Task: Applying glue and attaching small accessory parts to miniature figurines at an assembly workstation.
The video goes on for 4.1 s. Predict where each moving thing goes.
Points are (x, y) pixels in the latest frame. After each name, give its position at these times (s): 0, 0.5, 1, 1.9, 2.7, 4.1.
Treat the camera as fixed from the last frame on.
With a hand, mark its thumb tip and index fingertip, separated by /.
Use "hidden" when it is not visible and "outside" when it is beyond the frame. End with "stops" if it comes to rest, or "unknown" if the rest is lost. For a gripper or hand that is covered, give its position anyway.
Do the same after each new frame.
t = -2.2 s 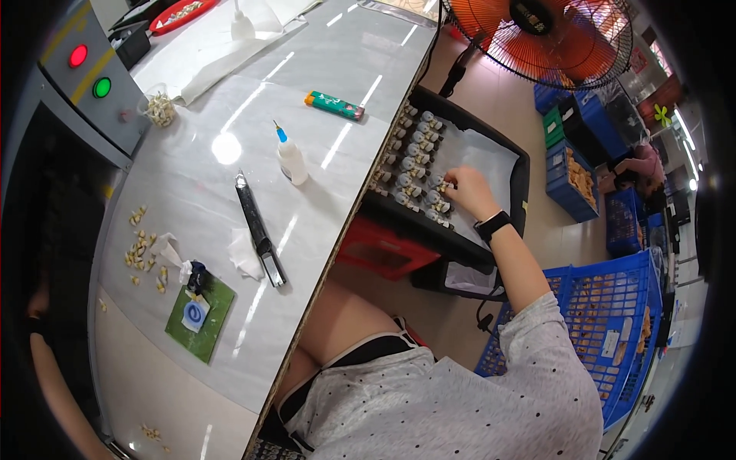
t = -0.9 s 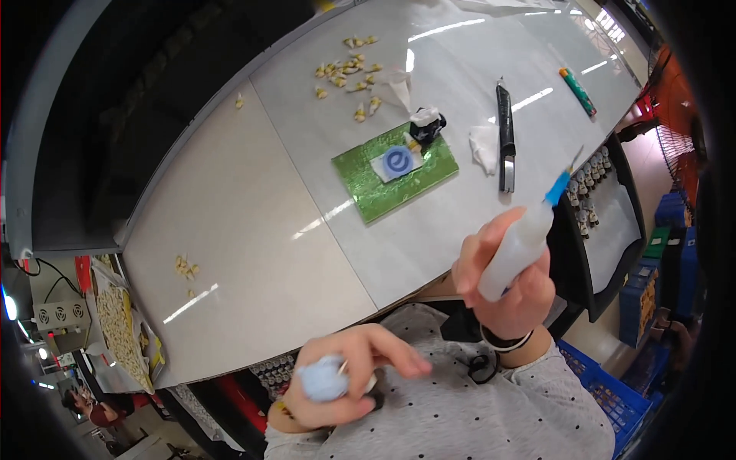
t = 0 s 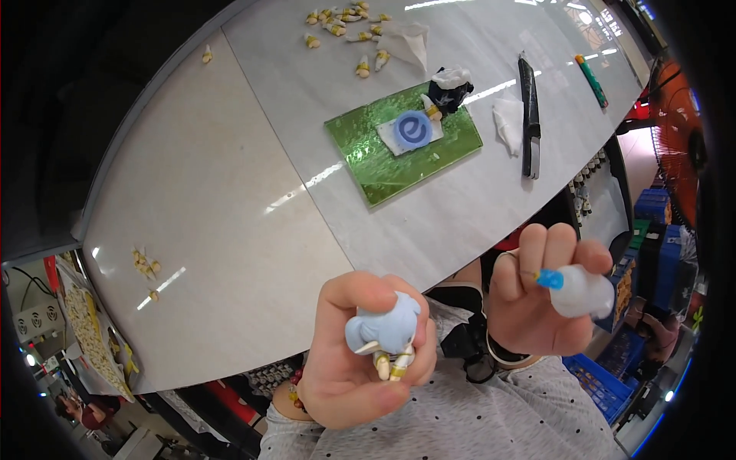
glue bottle with blue needle tip: (577, 291) (534, 372) (562, 383) (582, 92) stops
black utility knife: (530, 117) (530, 117) (530, 117) (530, 117) (530, 117) (595, 292)
blue-haired elf figurine: (385, 333) (378, 330) (362, 324) (353, 334) (371, 354) (416, 366)
left hand: (404, 401)/(377, 286) (416, 393)/(348, 285) (399, 392)/(346, 286) (335, 393)/(341, 280) (361, 417)/(372, 303) (443, 408)/(426, 334)
right hand: (588, 333)/(579, 242) (526, 437)/(531, 349) (560, 439)/(566, 375) (551, 100)/(564, 75) (543, 109)/(524, 90) (643, 336)/(605, 277)

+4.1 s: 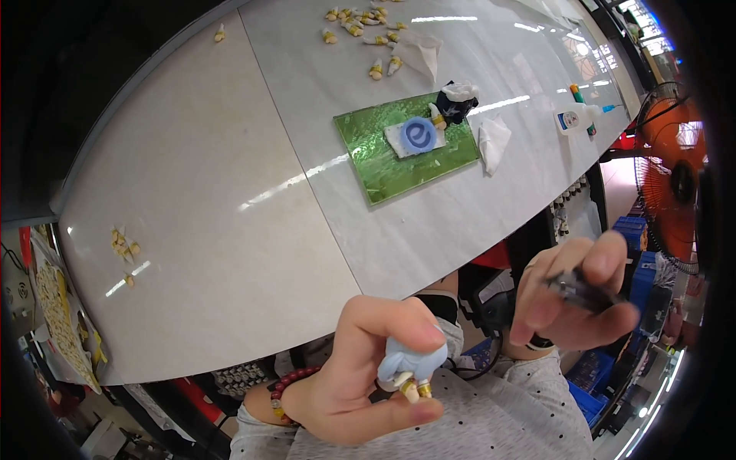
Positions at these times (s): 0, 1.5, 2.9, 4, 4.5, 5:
black utility knife: (584, 293) (552, 316) (560, 321) stops
blue-haired elf figurine: (412, 365) (440, 359) (448, 358) stops
left hand: (436, 407)/(425, 332) (455, 405)/(471, 331) (465, 404)/(482, 329) (463, 404)/(481, 327) (460, 405)/(483, 327) (462, 408)/(486, 339)
right hand: (629, 332)/(594, 279) (495, 357)/(480, 359) (504, 362)/(483, 362) (517, 361)/(493, 355) (516, 360)/(488, 357) (509, 366)/(486, 363)

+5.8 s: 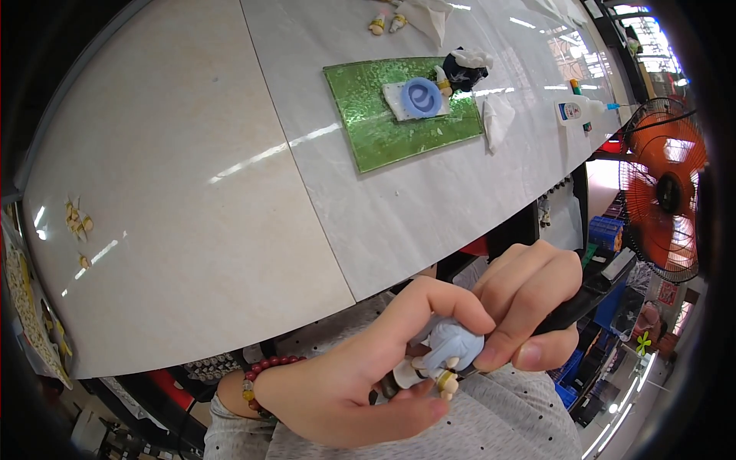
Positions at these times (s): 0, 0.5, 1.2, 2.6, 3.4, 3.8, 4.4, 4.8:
black utility knife: (563, 315) (559, 312) (560, 316) (617, 260) (516, 110) stops
blue-haired elf figurine: (445, 353) (439, 350) (438, 352) (395, 344) (449, 325) (594, 239) (541, 204) (540, 204)
left hand: (448, 400)/(480, 320) (434, 402)/(463, 320) (447, 403)/(469, 321) (396, 420)/(413, 294) (447, 435)/(518, 347) unknown
right hand: (510, 357)/(484, 356) (505, 353)/(481, 354) (504, 356)/(480, 356) (579, 196)/(583, 172) (445, 374)/(453, 319) (603, 263)/(585, 234) (542, 213)/(547, 212) (540, 213)/(544, 211)

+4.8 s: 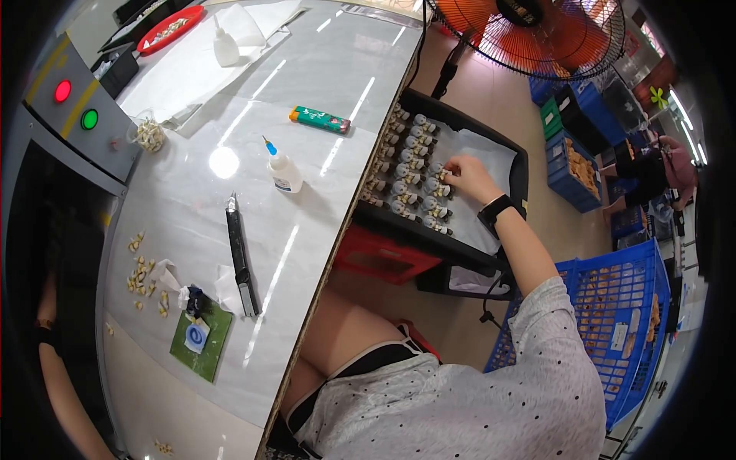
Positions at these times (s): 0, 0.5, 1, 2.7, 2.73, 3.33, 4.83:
glue bottle with blue needle tip: (284, 171) (284, 171) (290, 216) (310, 453) (311, 453) outside (293, 163)
black utility knife: (240, 256) (240, 256) (240, 256) (240, 256) (240, 256) (240, 256) (270, 271)
blue-haired elf figurine: hidden (42, 351) outside (229, 443) (229, 443) (222, 446) (236, 453)
left hand: (59, 288)/(52, 269) (44, 351)/(30, 326) outside outside/(207, 426) outside/(207, 426) outside/(208, 425) outside/(231, 428)
right hand: (447, 179)/(450, 171) (433, 155)/(435, 145) (286, 204)/(281, 205) outside/(290, 439) outside/(290, 439) outside/(311, 455) (281, 231)/(258, 231)

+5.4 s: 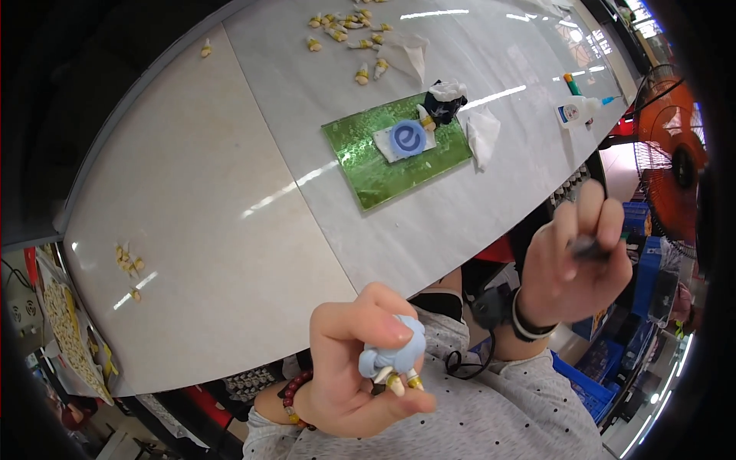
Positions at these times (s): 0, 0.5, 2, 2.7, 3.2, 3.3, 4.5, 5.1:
black utility knife: (588, 247) (554, 333) (576, 335) (574, 336) (583, 332) (584, 332) (581, 329) (585, 320)
blue-haired elf figurine: (393, 354) (410, 365) (439, 371) (434, 363) (446, 364) (448, 366) (446, 351) (445, 348)
left hand: (431, 409)/(385, 314) (442, 419)/(410, 323) (466, 431)/(480, 350) (461, 419)/(469, 310) (470, 410)/(480, 323) (462, 417)/(479, 341) (468, 401)/(469, 321) (470, 396)/(470, 322)
right hand: (635, 244)/(606, 244) (520, 380)/(509, 355) (479, 386)/(476, 372) (482, 371)/(479, 361) (483, 374)/(482, 366) (481, 379)/(482, 369) (477, 366)/(482, 355) (474, 356)/(495, 350)

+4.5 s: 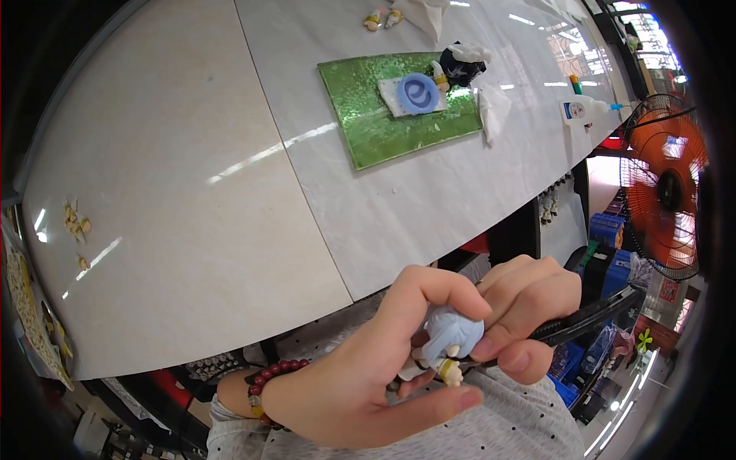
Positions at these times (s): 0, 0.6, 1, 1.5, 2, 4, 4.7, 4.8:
black utility knife: (568, 325) (568, 316) (568, 321) (567, 318) (598, 201) (523, 131) stops
blue-haired elf figurine: (449, 343) (446, 338) (444, 342) (441, 339) (440, 356) (554, 193) hidden hidden
left hand: (472, 399)/(477, 308) (473, 393)/(476, 310) (469, 395)/(473, 314) (467, 391)/(472, 311) (458, 410)/(470, 314) unknown
right hand: (482, 359)/(487, 347) (481, 349)/(501, 342) (480, 359)/(492, 351) (478, 359)/(488, 351) (582, 152)/(581, 142) (554, 202)/(557, 200) (576, 211)/(580, 206) (576, 211)/(578, 208)

